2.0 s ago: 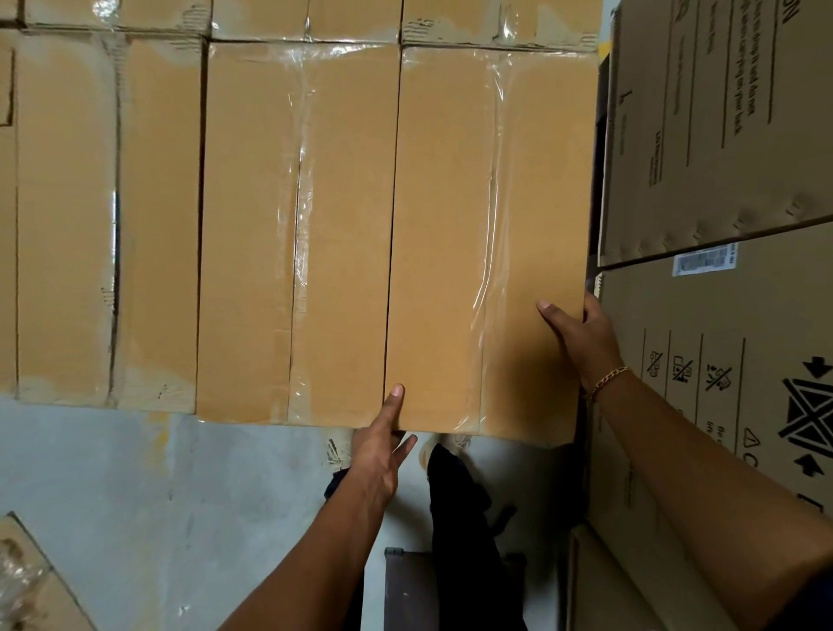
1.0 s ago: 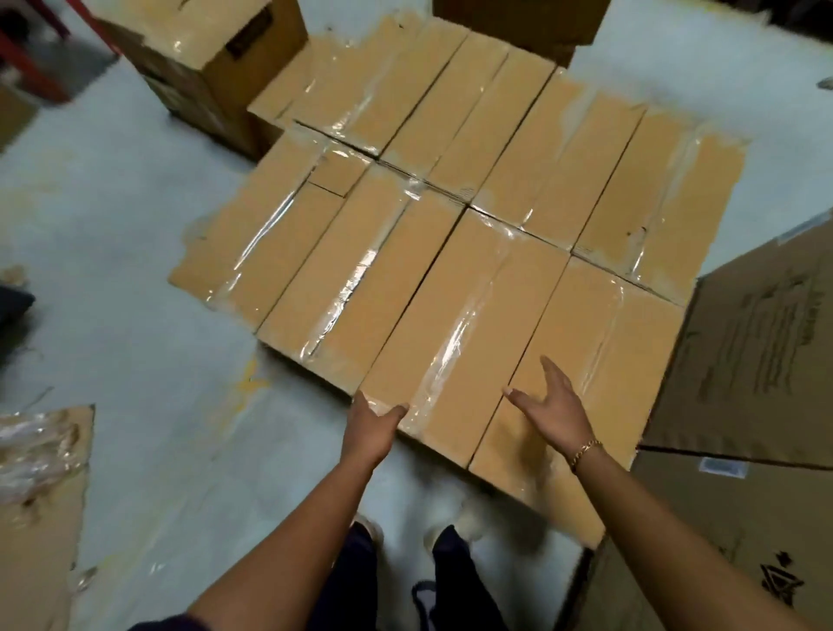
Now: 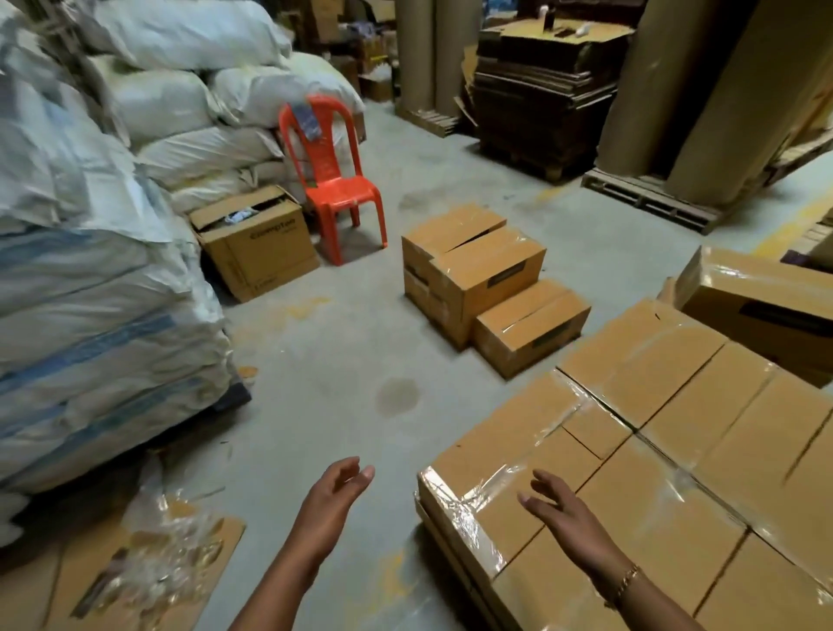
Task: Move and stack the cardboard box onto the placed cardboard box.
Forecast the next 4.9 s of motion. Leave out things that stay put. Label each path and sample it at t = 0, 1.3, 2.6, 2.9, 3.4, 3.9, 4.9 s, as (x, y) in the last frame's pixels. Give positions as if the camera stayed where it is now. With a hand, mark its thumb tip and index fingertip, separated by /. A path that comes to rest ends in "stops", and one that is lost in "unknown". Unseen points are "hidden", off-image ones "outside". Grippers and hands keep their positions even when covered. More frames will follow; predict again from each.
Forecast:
taped brown cardboard box: (488, 271) (488, 271) (489, 263) (490, 267) (491, 254) (504, 238) (534, 383)
left hand: (369, 469)/(362, 459) (397, 220)/(397, 226) (472, 241)/(466, 239) (472, 247)/(466, 240) (476, 228)/(472, 223) (496, 196)/(500, 195) (544, 308)/(580, 322)
right hand: (520, 495)/(528, 469) (441, 235)/(451, 242) (489, 263)/(500, 275) (485, 267)/(491, 279) (492, 249)/(499, 259) (511, 224)/(522, 232) (505, 363)/(512, 392)

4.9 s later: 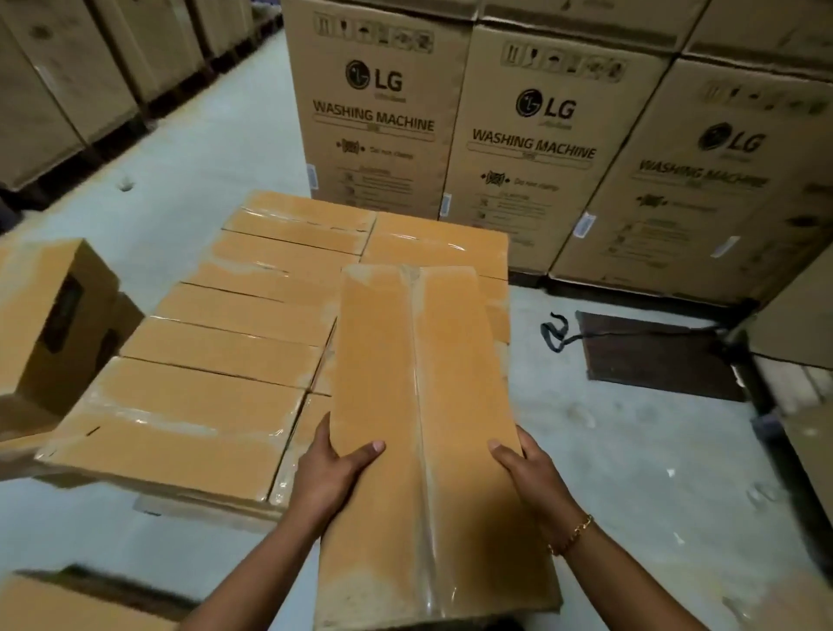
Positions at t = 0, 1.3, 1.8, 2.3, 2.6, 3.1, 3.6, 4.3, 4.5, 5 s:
taped brown cardboard box: (424, 436) (632, 260) (559, 199) (507, 188) (482, 190) (464, 200) (460, 199) (460, 199) (462, 196) (467, 192)
left hand: (384, 443)/(343, 412) (609, 266)/(574, 271) (542, 214)/(520, 216) (508, 209)/(484, 226) (493, 204)/(466, 229) (479, 215)/(456, 239) (471, 220)/(459, 229) (474, 211)/(457, 234) (476, 216)/(457, 238) (492, 207)/(472, 230)
right hand: (489, 439)/(496, 421) (660, 264)/(651, 259) (578, 196)/(572, 195) (516, 177)/(508, 180) (495, 182)/(485, 185) (480, 189)/(469, 193) (474, 184)/(462, 192) (475, 184)/(464, 189) (477, 180)/(467, 181) (492, 171)/(480, 172)

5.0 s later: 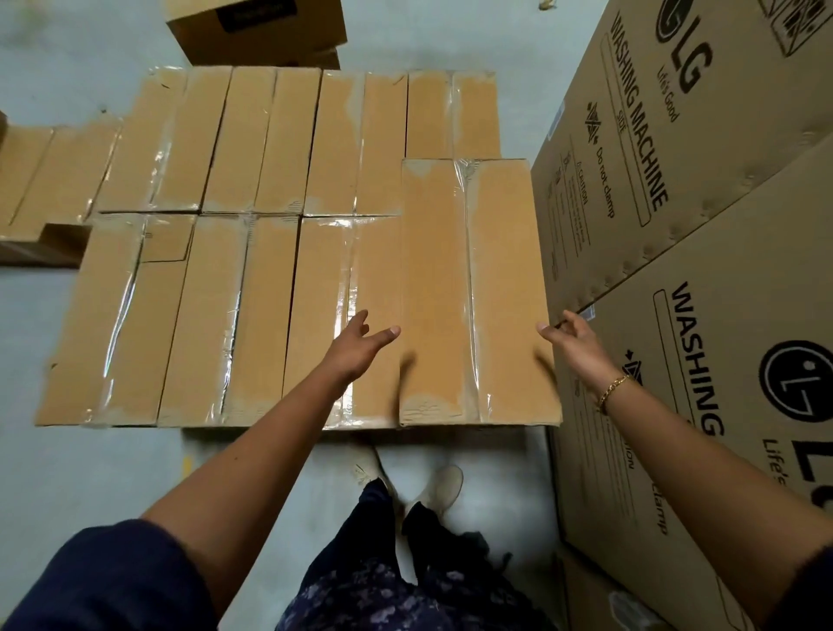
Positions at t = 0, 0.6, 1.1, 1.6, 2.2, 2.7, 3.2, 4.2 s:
left hand: (398, 325)/(365, 309) (427, 373)/(411, 378) (426, 374)/(403, 369) (307, 353)/(271, 318) outside outside outside outside
right hand: (539, 322)/(563, 311) (546, 371)/(548, 378) (531, 364)/(557, 359) (427, 317)/(456, 283) outside/(44, 346) outside outside outside

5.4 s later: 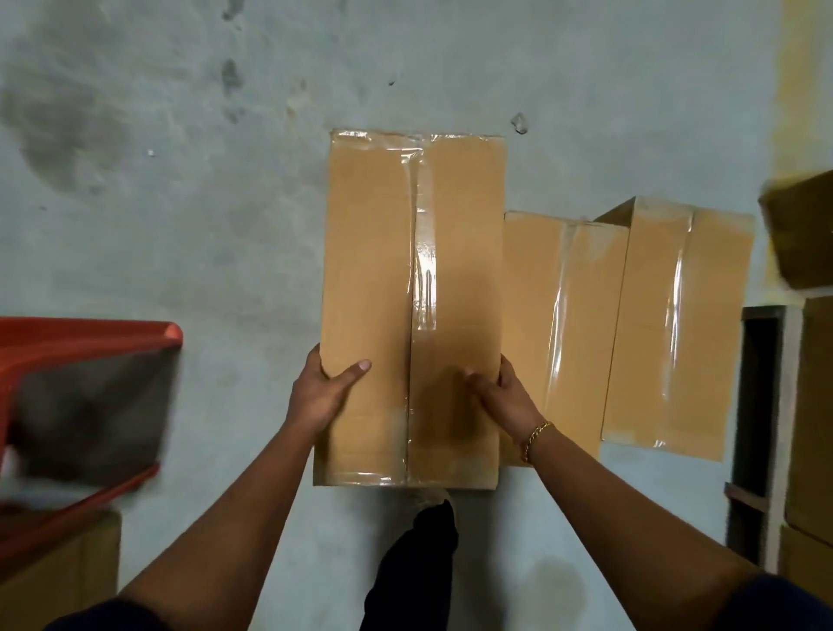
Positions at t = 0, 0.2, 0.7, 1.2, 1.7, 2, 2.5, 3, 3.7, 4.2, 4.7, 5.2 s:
taped brown cardboard box: (413, 308) (442, 330) (756, 498) hidden hidden hidden hidden hidden outside outside outside outside
left hand: (368, 360)/(334, 345) (389, 385)/(360, 355) outside/(602, 461) unknown
right hand: (463, 368)/(482, 353) (507, 391)/(531, 369) outside unknown

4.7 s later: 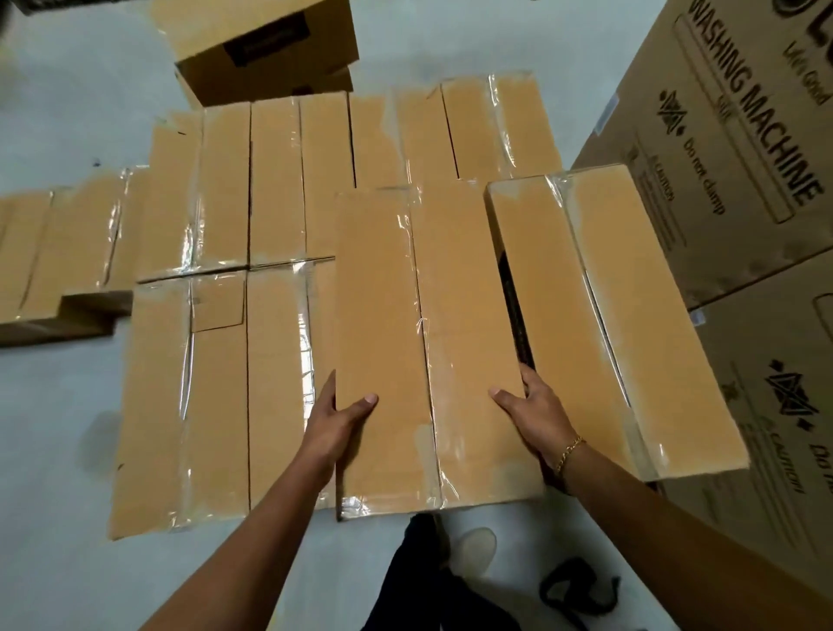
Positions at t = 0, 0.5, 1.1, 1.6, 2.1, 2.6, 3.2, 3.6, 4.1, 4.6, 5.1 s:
taped brown cardboard box: (427, 345) (420, 341) (415, 332) (414, 329) (427, 326) (430, 326) (430, 327) (431, 326) (434, 332) (446, 332) (446, 332)
left hand: (379, 390)/(335, 365) (379, 380)/(353, 368) (382, 373)/(359, 366) (387, 370)/(345, 371) (401, 373)/(352, 378) (405, 371)/(352, 373) (407, 373)/(364, 370) (406, 374)/(367, 371) (406, 376)/(366, 372) (351, 449)/(311, 430) outside/(73, 629)
right hand: (492, 389)/(501, 367) (488, 396)/(504, 370) (514, 420)/(520, 396) (497, 474)/(491, 483) (522, 462)/(515, 475) (520, 464)/(520, 473) (536, 451)/(550, 454) (535, 454)/(547, 455) (533, 460)/(537, 466) (524, 531)/(535, 540) (323, 619)/(341, 569)

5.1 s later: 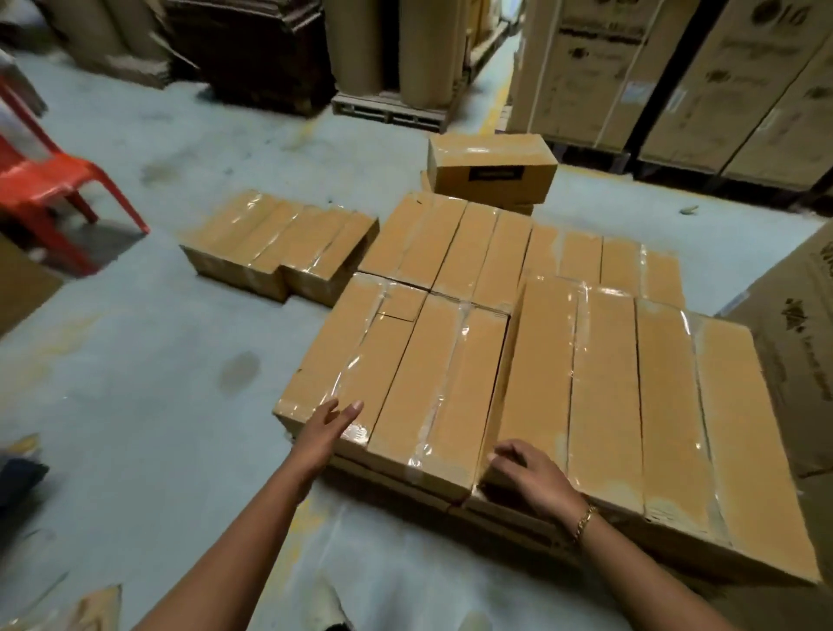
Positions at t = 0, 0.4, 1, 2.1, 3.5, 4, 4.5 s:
taped brown cardboard box: (329, 251) (329, 251) (329, 251) (329, 251) (331, 240) (333, 241) (329, 208)
left hand: (359, 402)/(339, 397) (145, 411)/(153, 416) (63, 320)/(83, 333) (195, 192)/(198, 200) (303, 252)/(292, 245) (306, 247)/(298, 250) (296, 209)/(291, 212)
right hand: (486, 454)/(491, 447) (297, 399)/(300, 395) (218, 307)/(223, 312) (255, 208)/(258, 215) (339, 259)/(342, 271) (336, 259)/(343, 270) (322, 224)/(336, 236)

